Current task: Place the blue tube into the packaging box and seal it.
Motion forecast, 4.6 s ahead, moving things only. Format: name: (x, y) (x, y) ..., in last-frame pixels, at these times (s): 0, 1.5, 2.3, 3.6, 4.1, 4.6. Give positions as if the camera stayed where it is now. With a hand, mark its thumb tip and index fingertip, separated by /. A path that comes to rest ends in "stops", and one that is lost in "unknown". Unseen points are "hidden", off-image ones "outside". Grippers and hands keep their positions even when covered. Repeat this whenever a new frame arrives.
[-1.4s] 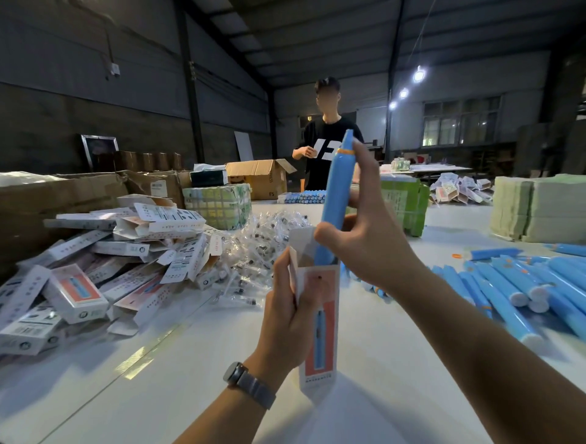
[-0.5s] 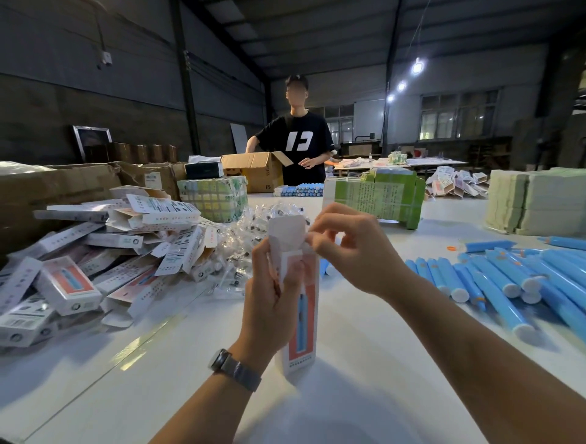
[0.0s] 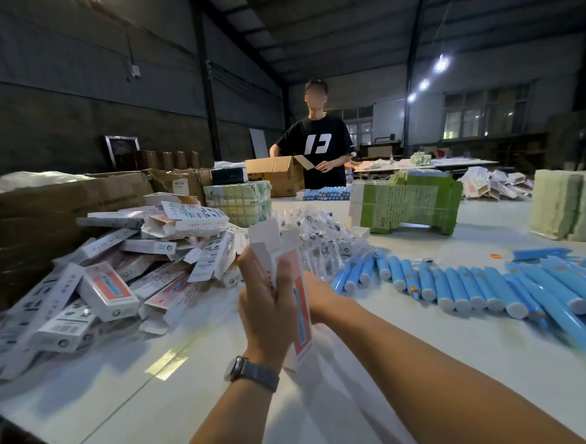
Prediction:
white and coral toothbrush box: (293, 302) (352, 314) (348, 318) (351, 319) stops
left hand: (282, 257)/(261, 244) (349, 270)/(327, 251) (333, 269)/(329, 250) (340, 271)/(342, 257) (328, 264)/(339, 260) (336, 269)/(336, 248)
right hand: (280, 295)/(288, 304) (350, 247)/(343, 240) (345, 268)/(348, 243) (348, 263)/(352, 245) (342, 268)/(341, 249) (347, 258)/(343, 257)

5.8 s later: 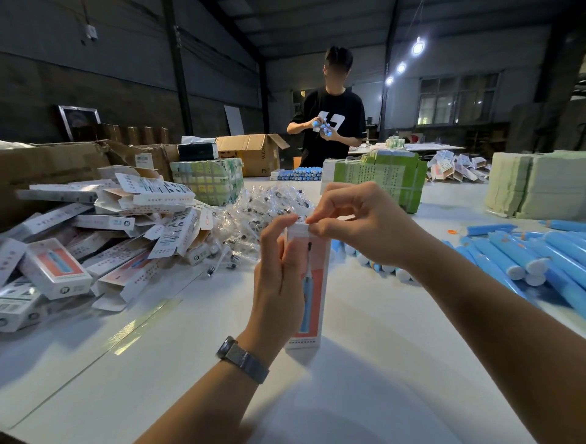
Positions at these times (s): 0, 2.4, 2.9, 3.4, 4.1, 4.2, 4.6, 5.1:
white and coral toothbrush box: (309, 286) outside hidden hidden hidden hidden hidden hidden
white and coral toothbrush box: (127, 278) (127, 278) (127, 278) (109, 272) (141, 268) (134, 269) (262, 275) (316, 263)
right hand: (309, 223)/(311, 227) outside (296, 252)/(291, 254) (275, 278)/(270, 277) (272, 282)/(265, 283) (271, 284)/(265, 282) (269, 288)/(279, 234) (306, 280)/(285, 247)

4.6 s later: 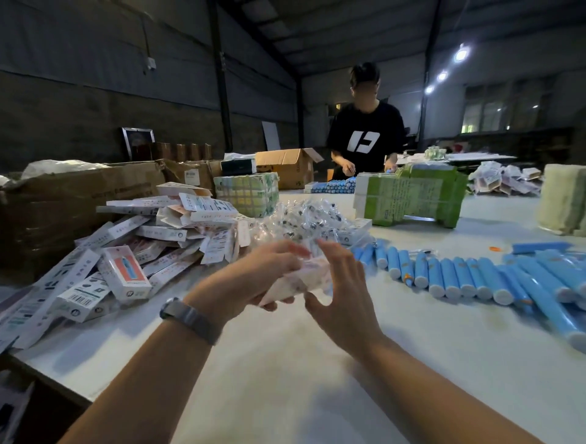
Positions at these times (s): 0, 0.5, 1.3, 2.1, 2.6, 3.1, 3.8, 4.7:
white and coral toothbrush box: (298, 281) (346, 273) (353, 281) (348, 288) (354, 289) (346, 288) (264, 257) (274, 256)
blue toothbrush handle tube: hidden hidden (450, 268) (405, 224) (373, 178) hidden hidden hidden
left hand: (301, 258)/(311, 256) (349, 264)/(330, 254) (347, 277)/(343, 242) (366, 289)/(341, 262) (376, 295)/(345, 264) (363, 281)/(340, 261) (283, 255)/(258, 248) (296, 259)/(266, 250)
right hand: (302, 295)/(313, 246) (337, 290)/(318, 258) (420, 276)/(427, 278) (399, 234)/(401, 233) (349, 202)/(366, 186) (345, 215)/(355, 164) (297, 280)/(287, 269) (307, 267)/(299, 251)

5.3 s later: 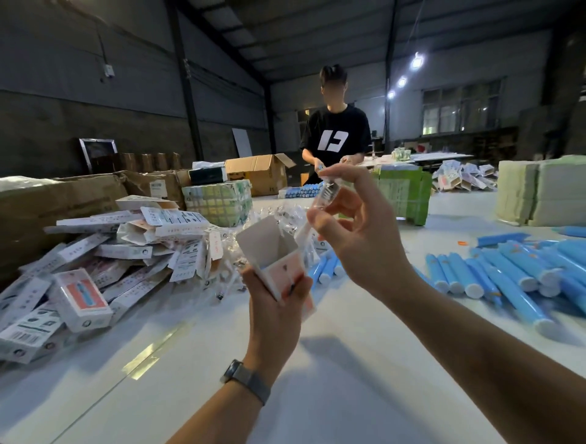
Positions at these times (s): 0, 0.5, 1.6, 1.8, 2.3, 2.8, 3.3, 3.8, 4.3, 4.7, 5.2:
white and coral toothbrush box: (287, 277) (295, 284) (307, 308) (304, 309) (308, 312) (309, 312) (312, 312) (313, 314) (315, 313) (313, 313) (309, 313)
plastic-wrapped brush head: (318, 209) (305, 234) hidden hidden hidden hidden hidden hidden hidden hidden hidden
left hand: (306, 278)/(279, 265) (321, 283)/(288, 269) (293, 267)/(281, 235) (290, 266)/(285, 244) (298, 269)/(295, 245) (299, 268)/(288, 245) (301, 269)/(300, 243) (298, 268)/(299, 244) (302, 273)/(295, 238) (302, 273)/(299, 241) (295, 265)/(298, 245)
right hand: (308, 212)/(319, 177) (301, 244)/(296, 215) (296, 254)/(304, 218) (301, 251)/(310, 217) (309, 253)/(311, 239) (307, 252)/(309, 228) (301, 253)/(297, 243) (304, 252)/(297, 246) (305, 244)/(301, 243) (305, 245)/(307, 249) (307, 261)/(302, 245)

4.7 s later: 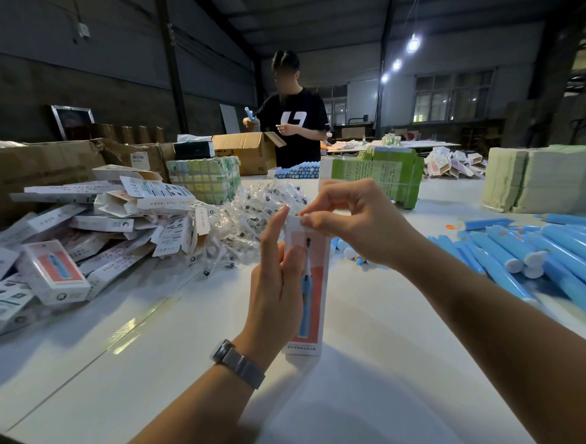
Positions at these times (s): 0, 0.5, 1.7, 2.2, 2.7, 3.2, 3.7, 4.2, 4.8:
white and coral toothbrush box: (308, 287) (304, 287) hidden hidden outside hidden hidden hidden hidden
white and coral toothbrush box: (116, 256) (116, 256) (116, 256) (116, 256) (116, 256) (116, 256) (117, 261) (245, 254) (281, 255)
right hand: (301, 218)/(303, 221) (303, 233)/(299, 217) unknown

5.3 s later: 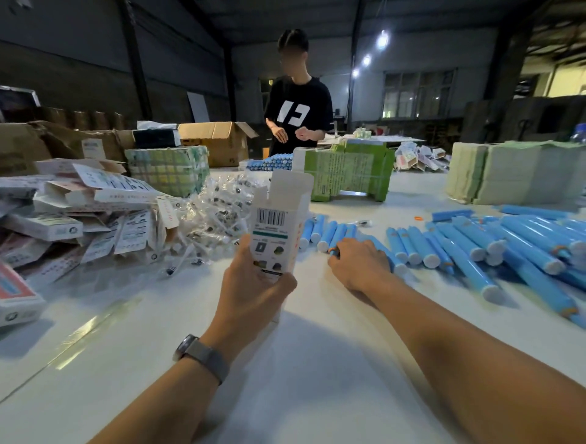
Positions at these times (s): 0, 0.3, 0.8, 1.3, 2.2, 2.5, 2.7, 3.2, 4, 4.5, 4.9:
white and coral toothbrush box: (273, 252) (273, 258) (281, 264) (277, 259) (277, 268) (273, 268) (242, 252) (200, 233) (258, 255) stops
blue toothbrush handle tube: hidden hidden hidden (351, 245) (281, 164) (272, 188) hidden hidden hidden hidden hidden
plastic-wrapped brush head: hidden hidden hidden hidden hidden hidden hidden hidden (286, 127) (262, 161) (247, 186)
left hand: (289, 279)/(276, 241) (298, 277)/(277, 246) (263, 241)/(285, 238) (278, 240)/(284, 230) (271, 237)/(298, 239) (260, 232)/(290, 234) (243, 223)/(252, 219) (228, 225)/(212, 225) (277, 263)/(265, 234) (277, 261)/(268, 228) (277, 260)/(268, 225)
right hand: (333, 255)/(340, 257) (336, 245)/(342, 243) (343, 249)/(348, 239) (343, 259)/(358, 248) (270, 198)/(290, 107) (267, 192)/(277, 167) (274, 193)/(278, 201) (234, 262)/(243, 263) (277, 128)/(262, 141) (250, 168)/(244, 188) (248, 195)/(247, 169)

